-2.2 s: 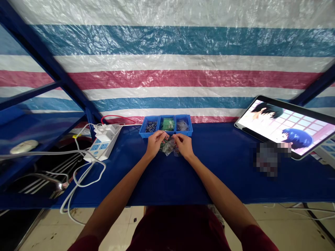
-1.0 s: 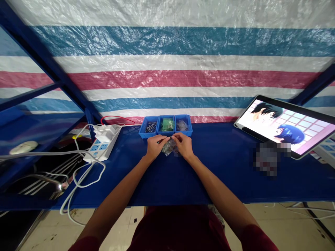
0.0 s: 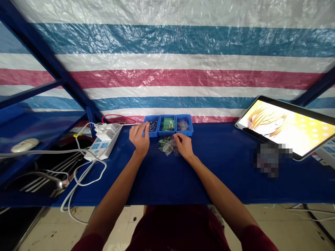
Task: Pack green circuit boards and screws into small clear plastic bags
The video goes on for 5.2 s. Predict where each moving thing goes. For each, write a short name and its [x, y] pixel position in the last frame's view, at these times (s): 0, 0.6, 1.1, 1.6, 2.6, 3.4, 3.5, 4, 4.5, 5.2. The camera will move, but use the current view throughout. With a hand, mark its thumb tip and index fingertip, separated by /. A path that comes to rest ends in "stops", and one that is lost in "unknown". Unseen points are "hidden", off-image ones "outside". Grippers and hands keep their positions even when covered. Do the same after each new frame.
small clear plastic bag: hidden hidden [173, 142] [173, 138] [172, 138] [172, 138] [172, 138] [170, 136] [172, 134] [172, 134]
left hand: [148, 126]/[149, 123] [171, 142]/[169, 141] [171, 140]/[170, 140] [172, 138]/[171, 139] [170, 138]/[170, 136] [172, 140]/[171, 139] [171, 139]/[170, 139] [168, 135]/[169, 135] stops
right hand: [176, 135]/[172, 138] [177, 141]/[178, 141] [176, 141]/[176, 143] [175, 135]/[174, 137] [175, 137]/[172, 138] [173, 137]/[172, 138] [175, 136]/[172, 137] [174, 137]/[171, 137] [177, 137]/[172, 130] [177, 134]/[176, 136]

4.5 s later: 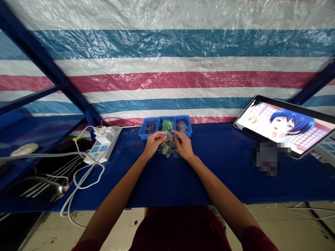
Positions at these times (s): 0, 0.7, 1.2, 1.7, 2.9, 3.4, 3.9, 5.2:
small clear plastic bag: [170, 135] [171, 135] [181, 131] [181, 128] hidden hidden hidden hidden
right hand: [176, 138]/[171, 131] [175, 135]/[175, 137] [183, 130]/[182, 132] [182, 132]/[181, 129] [172, 137]/[173, 140] [172, 137]/[172, 139] [174, 137]/[172, 135] [171, 140]/[168, 136]

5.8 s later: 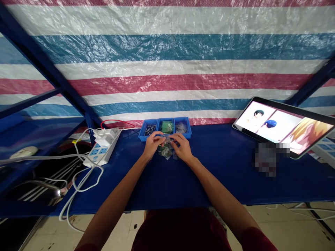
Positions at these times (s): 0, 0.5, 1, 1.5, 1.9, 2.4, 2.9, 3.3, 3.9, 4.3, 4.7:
small clear plastic bag: [167, 138] [169, 140] [168, 139] [172, 135] [181, 130] hidden hidden hidden hidden hidden hidden
left hand: [166, 139]/[164, 136] [168, 140]/[167, 140] [166, 138]/[167, 135] [164, 136]/[164, 135] [164, 138]/[165, 138] [167, 141]/[168, 141] [168, 142]/[169, 142] [168, 142]/[169, 142] [166, 141]/[168, 141] [168, 141]/[169, 141] [166, 142]/[165, 145]
right hand: [172, 141]/[168, 138] [172, 139]/[170, 140] [171, 141]/[169, 140] [175, 135]/[175, 137] [185, 135]/[182, 135] [173, 141]/[177, 142] [176, 140]/[177, 141] [176, 141]/[177, 141] [178, 144]/[178, 145] [172, 143]/[171, 143] [171, 141]/[169, 142]

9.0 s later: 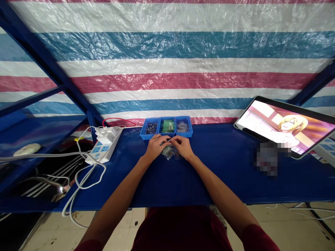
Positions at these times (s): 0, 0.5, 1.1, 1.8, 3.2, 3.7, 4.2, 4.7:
bunch of small dark screws: [169, 141] [166, 140] [151, 129] hidden hidden hidden hidden hidden
left hand: [171, 143]/[170, 138] [167, 138]/[167, 140] [152, 127]/[148, 123] [167, 141]/[168, 141] [168, 138]/[167, 139] [167, 137]/[167, 137] [168, 139]/[171, 136] [168, 140]/[170, 140]
right hand: [172, 140]/[170, 143] [173, 138]/[172, 142] [174, 137]/[172, 140] [176, 142]/[174, 142] [172, 138]/[171, 141] [176, 136]/[172, 137] stops

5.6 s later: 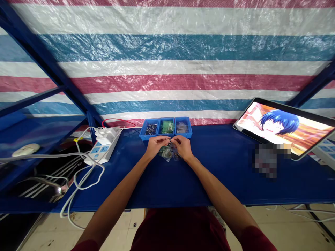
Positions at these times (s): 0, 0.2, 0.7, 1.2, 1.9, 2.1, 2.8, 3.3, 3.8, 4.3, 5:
bunch of small dark screws: [170, 140] [170, 140] [165, 138] [166, 137] [169, 140] [169, 141] [164, 138] [167, 140] [149, 130] hidden hidden
left hand: [169, 141]/[170, 139] [169, 140]/[169, 139] [165, 138]/[167, 137] [166, 138]/[167, 137] [169, 142]/[170, 140] [169, 142]/[170, 141] [163, 138]/[165, 138] [166, 140]/[166, 142] [149, 128]/[146, 127] [160, 137]/[164, 137] [168, 144]/[170, 142]

